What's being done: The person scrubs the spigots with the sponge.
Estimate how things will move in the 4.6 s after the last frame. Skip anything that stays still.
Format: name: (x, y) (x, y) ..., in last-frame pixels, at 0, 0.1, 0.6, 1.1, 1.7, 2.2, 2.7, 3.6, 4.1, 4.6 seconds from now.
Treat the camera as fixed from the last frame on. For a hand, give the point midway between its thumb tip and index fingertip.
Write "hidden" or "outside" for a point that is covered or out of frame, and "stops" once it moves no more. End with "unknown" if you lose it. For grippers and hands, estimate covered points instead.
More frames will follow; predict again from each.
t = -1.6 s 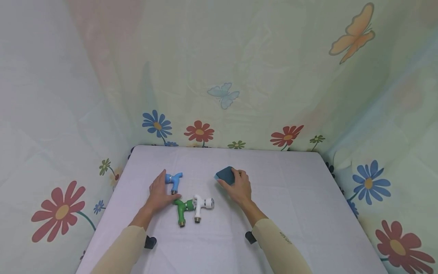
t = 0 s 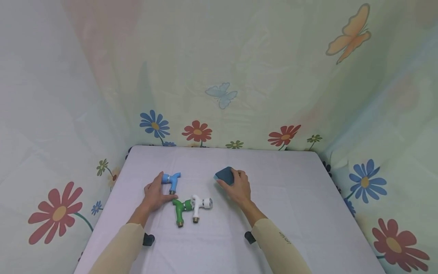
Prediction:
blue plastic spigot: (173, 181) (173, 181) (173, 181) (178, 180) (189, 180) (194, 180) (198, 181) (199, 182) (194, 179) (193, 177)
dark blue sponge: (224, 176) (224, 176) (225, 176) (224, 176) (223, 176) (222, 176) (221, 175) (217, 175) (205, 179) (203, 180)
left hand: (179, 184) (179, 183) (180, 183) (185, 182) (196, 183) (201, 183) (205, 184) stops
right hand: (235, 175) (235, 174) (235, 175) (234, 175) (233, 175) (232, 175) (231, 175) (224, 175) (213, 180) (211, 182)

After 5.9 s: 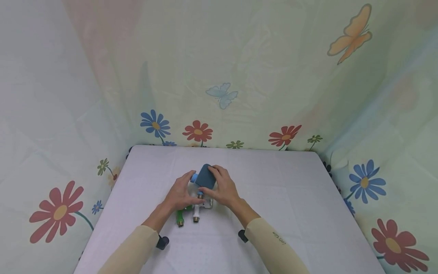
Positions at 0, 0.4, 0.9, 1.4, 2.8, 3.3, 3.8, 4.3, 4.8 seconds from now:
blue plastic spigot: (196, 180) (198, 185) (201, 189) (202, 187) (205, 188) (205, 187) (198, 180) (195, 177) (197, 180)
dark blue sponge: (206, 177) (206, 176) (207, 175) (209, 173) (216, 171) (218, 171) (211, 176) (208, 179) (208, 177)
right hand: (213, 178) (214, 176) (216, 175) (218, 173) (226, 171) (227, 170) (219, 177) (215, 180) (215, 178)

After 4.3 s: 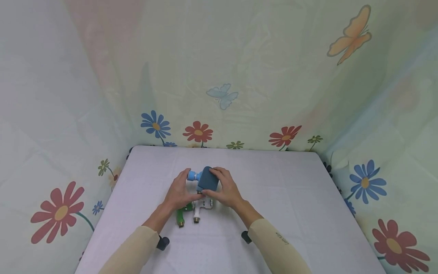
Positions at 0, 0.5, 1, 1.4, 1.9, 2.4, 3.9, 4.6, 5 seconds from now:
blue plastic spigot: (196, 177) (198, 180) (200, 183) (202, 184) (204, 184) (205, 183) (197, 182) stops
dark blue sponge: (208, 180) (208, 177) (210, 175) (212, 173) (215, 171) (221, 168) (210, 178) stops
right hand: (216, 181) (216, 178) (218, 176) (220, 173) (225, 171) (231, 167) (218, 178) stops

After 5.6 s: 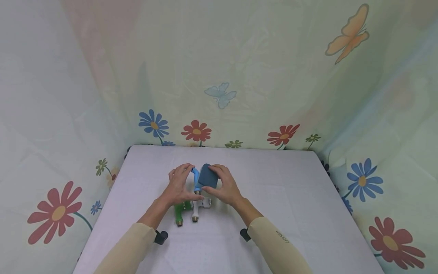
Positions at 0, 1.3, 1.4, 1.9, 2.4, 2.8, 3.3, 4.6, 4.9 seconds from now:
right hand: (215, 178) (215, 174) (216, 174) (217, 172) (219, 171) (220, 170) (216, 176) stops

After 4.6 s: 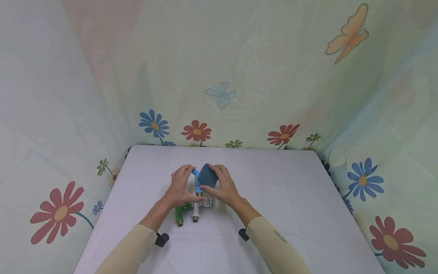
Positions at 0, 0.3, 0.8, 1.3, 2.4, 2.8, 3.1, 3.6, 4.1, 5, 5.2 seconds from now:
blue plastic spigot: hidden (199, 184) (200, 184) (201, 184) (196, 179) (197, 180) (200, 181) (208, 187) (212, 194) (219, 200) (220, 201)
dark blue sponge: (207, 176) (208, 174) (209, 173) (210, 172) (210, 177) (210, 176) (213, 172) (222, 171) (229, 174) (233, 180) (234, 181)
right hand: (214, 176) (214, 175) (216, 172) (218, 170) (217, 176) (217, 175) (222, 171) (231, 170) (239, 173) (244, 179) (244, 180)

